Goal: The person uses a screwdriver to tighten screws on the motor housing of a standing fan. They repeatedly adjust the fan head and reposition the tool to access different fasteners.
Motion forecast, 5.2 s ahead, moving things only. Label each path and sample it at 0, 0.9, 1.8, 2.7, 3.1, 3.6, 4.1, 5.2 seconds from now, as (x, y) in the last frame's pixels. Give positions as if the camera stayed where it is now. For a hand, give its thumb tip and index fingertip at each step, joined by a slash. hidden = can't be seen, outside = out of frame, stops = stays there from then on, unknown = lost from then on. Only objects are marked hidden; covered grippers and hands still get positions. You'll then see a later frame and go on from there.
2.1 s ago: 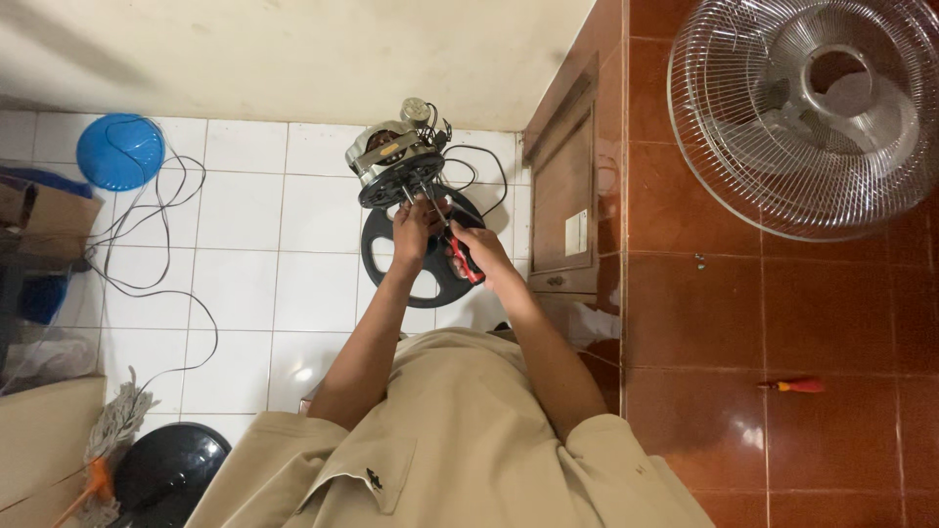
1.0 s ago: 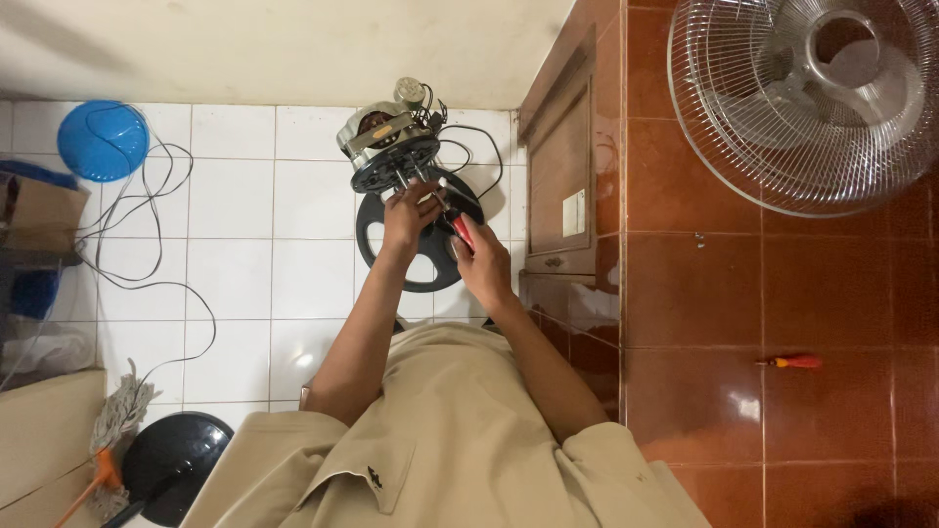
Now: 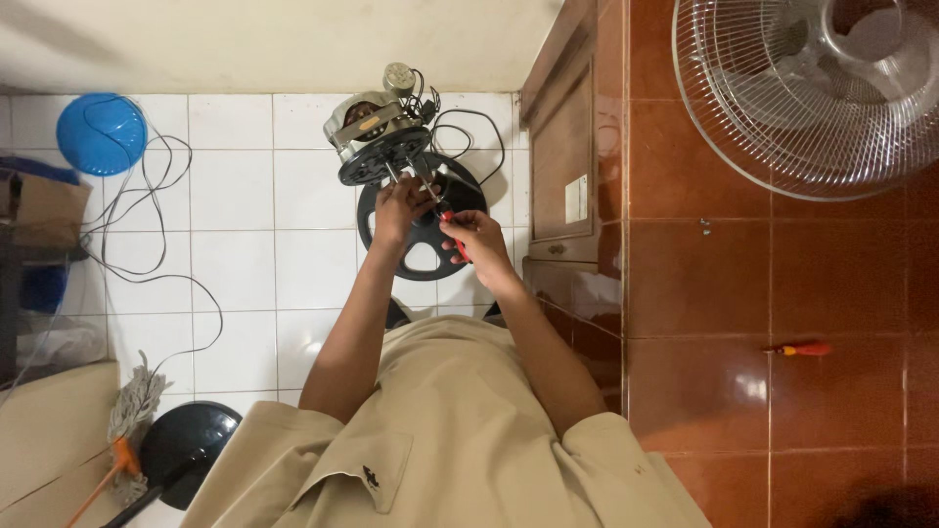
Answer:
red and black screwdriver: (446, 217) (439, 218) (436, 224) (450, 238) (463, 253) (460, 256) (456, 245) (427, 207)
standing fan with exposed motor: (384, 150) (381, 149) (372, 153) (369, 138) (369, 138) (369, 138) (369, 138) (360, 148)
left hand: (402, 173)/(418, 188) (386, 172)/(406, 175) (388, 177)/(396, 175) (406, 189)/(417, 190) (410, 204)/(423, 202) (413, 200)/(423, 195) (409, 199)/(418, 194) (384, 159)/(395, 156)
right hand: (446, 222)/(450, 223) (446, 213)/(439, 228) (439, 226)/(437, 232) (450, 251)/(454, 244) (463, 268)/(467, 258) (459, 275)/(465, 261) (460, 266)/(464, 249) (427, 228)/(434, 214)

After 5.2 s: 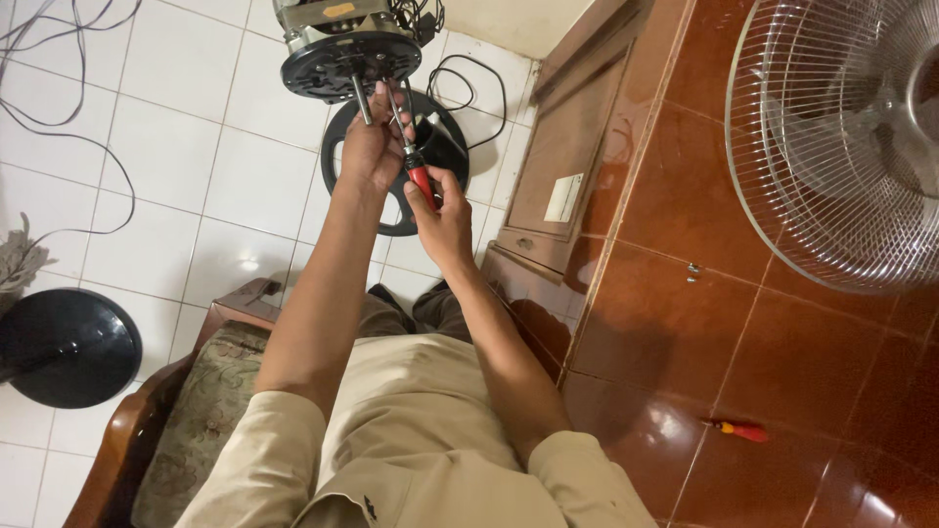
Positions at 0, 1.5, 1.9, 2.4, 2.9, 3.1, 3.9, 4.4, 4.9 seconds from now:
red and black screwdriver: (414, 160) (410, 137) (400, 136) (420, 145) (410, 144) (410, 142) (398, 146) (411, 125) (417, 112)
standing fan with exposed motor: (351, 62) (337, 41) (334, 49) (360, 49) (367, 48) (364, 47) (328, 53) (348, 42) (347, 37)
left hand: (377, 85)/(391, 87) (355, 82)/(376, 105) (346, 90)/(365, 113) (367, 91)/(391, 106) (379, 87)/(396, 104) (374, 88)/(389, 103) (339, 98)/(357, 117) (362, 80)/(374, 87) (362, 62)/(389, 63)
right hand: (408, 185)/(419, 170) (411, 156)/(413, 159) (396, 146)/(413, 155) (438, 147)/(421, 156) (418, 136)/(410, 155) (394, 153)/(418, 145) (412, 137)/(393, 151) (428, 118)/(409, 131) (428, 96)/(418, 118)

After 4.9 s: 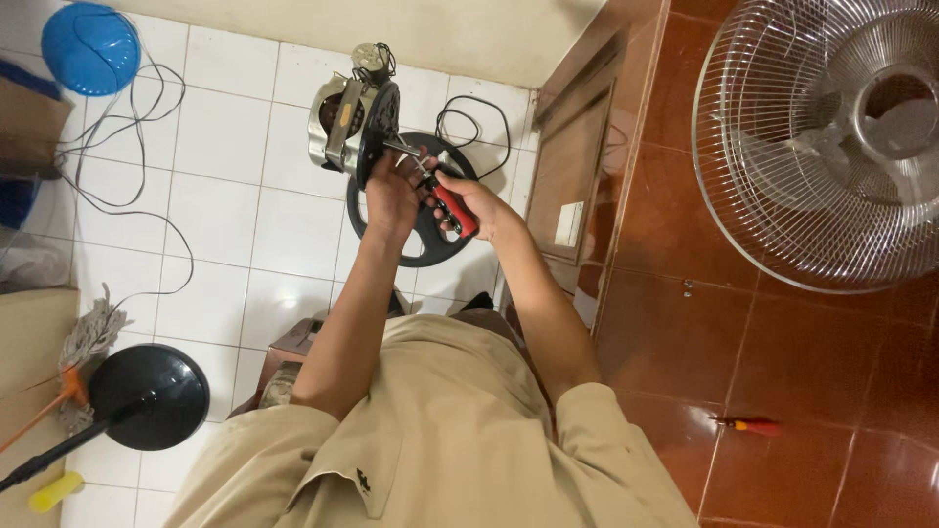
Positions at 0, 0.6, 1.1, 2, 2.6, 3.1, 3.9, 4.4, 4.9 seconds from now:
red and black screwdriver: (434, 186) (430, 197) (423, 213) (430, 228) (439, 229) (429, 237) (445, 225) stops
standing fan with exposed motor: (371, 133) (365, 147) (362, 152) (392, 156) (394, 157) (395, 159) (386, 158) stops
left hand: (385, 153)/(407, 150) (389, 157)/(401, 155) (380, 171)/(399, 171) (398, 178)/(423, 188) (405, 183)/(431, 194) (409, 183)/(428, 194) (400, 177)/(422, 191) (404, 175)/(426, 187) (399, 176)/(429, 182)
right hand: (441, 173)/(435, 190) (426, 213)/(440, 193) (414, 224)/(435, 217) (419, 232)/(426, 237) (449, 218)/(431, 240) (442, 214)/(423, 229) (447, 242)/(455, 234) (464, 228)/(451, 240) (441, 247)/(455, 226)

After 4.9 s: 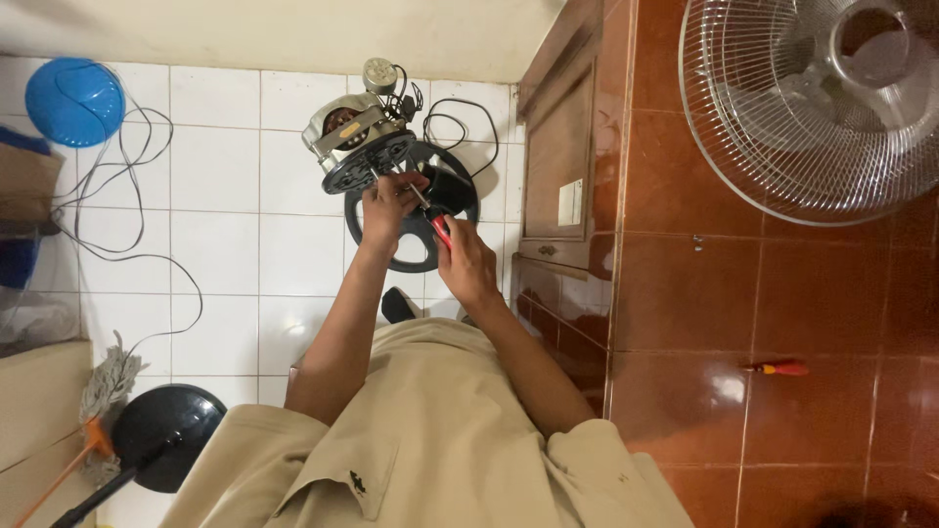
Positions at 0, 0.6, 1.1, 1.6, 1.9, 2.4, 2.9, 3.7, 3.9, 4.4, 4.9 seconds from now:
red and black screwdriver: (433, 214) (425, 212) (421, 201) (414, 206) (415, 205) (413, 210) (415, 202) (409, 210) (406, 213) (406, 210) (421, 221)
standing fan with exposed motor: (368, 157) (359, 154) (347, 150) (345, 154) (342, 152) (347, 152) (348, 150) (342, 149) (342, 151) (350, 152) (362, 161)
left hand: (386, 174)/(416, 176) (383, 172)/(410, 174) (370, 166)/(402, 169) (368, 170)/(398, 174) (364, 166)/(396, 169) (372, 168)/(389, 178) (375, 170)/(385, 176) (362, 173)/(372, 188) (362, 175)/(372, 187) (369, 179)/(375, 191) (381, 190)/(388, 195)
right hand: (435, 239)/(447, 215) (441, 209)/(431, 223) (433, 220)/(441, 212) (425, 230)/(430, 229) (420, 226)/(430, 215) (422, 215)/(415, 228) (423, 203)/(425, 220) (408, 213)/(414, 225) (405, 212)/(407, 230) (402, 219)/(411, 228) (434, 211)/(415, 232)

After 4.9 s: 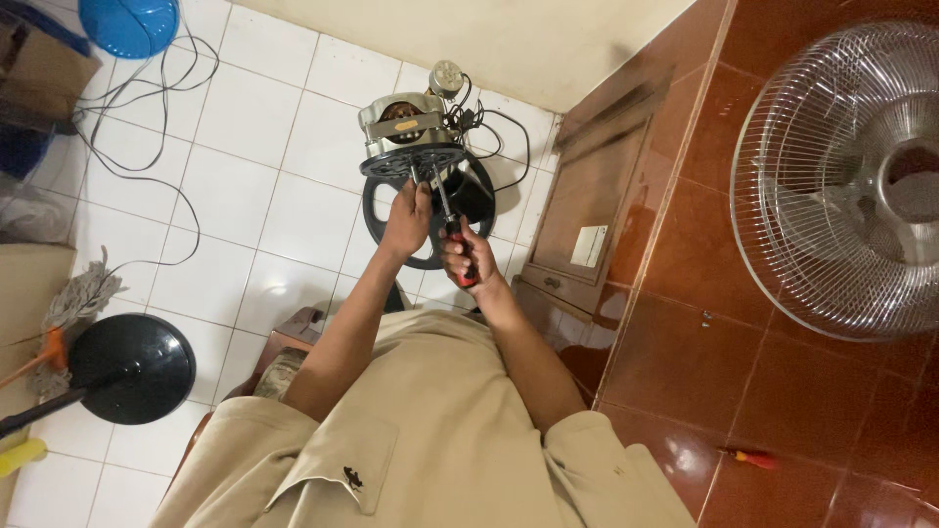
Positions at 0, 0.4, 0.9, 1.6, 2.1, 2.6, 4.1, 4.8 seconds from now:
red and black screwdriver: (452, 226) (452, 235) (461, 229) (462, 221) (458, 221) (460, 221) (471, 212) (465, 213)
left hand: (423, 188)/(428, 193) (437, 185)/(456, 187) (440, 182)/(458, 181) (434, 181)/(437, 200) (431, 178)/(442, 194) (430, 181)/(446, 194) (430, 173)/(442, 193) (426, 169)/(443, 177)
right hand: (467, 219)/(444, 235) (463, 221)/(440, 235) (453, 251)/(473, 236) (479, 231)/(460, 237) (458, 233)/(458, 232) (470, 225)/(458, 233) (491, 220)/(480, 226) (481, 216)/(460, 233)

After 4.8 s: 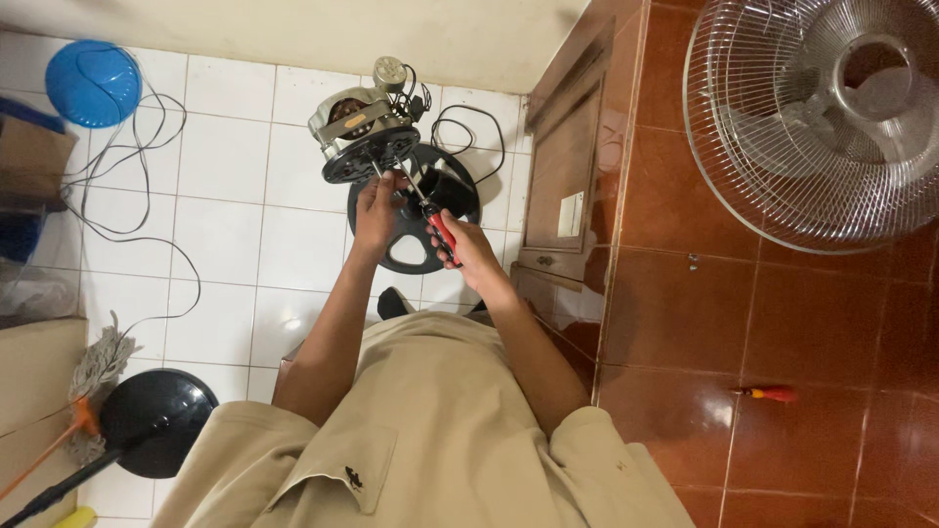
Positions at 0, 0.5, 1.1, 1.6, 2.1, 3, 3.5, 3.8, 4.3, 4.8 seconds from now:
red and black screwdriver: (430, 210) (427, 208) (433, 224) (439, 260) (444, 252) (442, 171) (455, 207) stops
standing fan with exposed motor: (370, 150) (369, 149) (366, 152) (366, 149) (366, 149) (379, 192) (395, 221) stops
left hand: (384, 174)/(403, 179) (386, 162)/(401, 161) (382, 173)/(390, 174) (392, 221)/(392, 224) (389, 231)/(392, 228) (354, 211)/(354, 205) (357, 213)/(360, 201) (362, 209)/(366, 198) (370, 209)/(375, 205) (399, 206)/(397, 209)
right hand: (446, 210)/(430, 230) (440, 211)/(428, 231) (446, 226)/(436, 245) (449, 260)/(442, 275) (451, 256)/(446, 266) (419, 176)/(423, 165) (433, 211)/(434, 198) stops

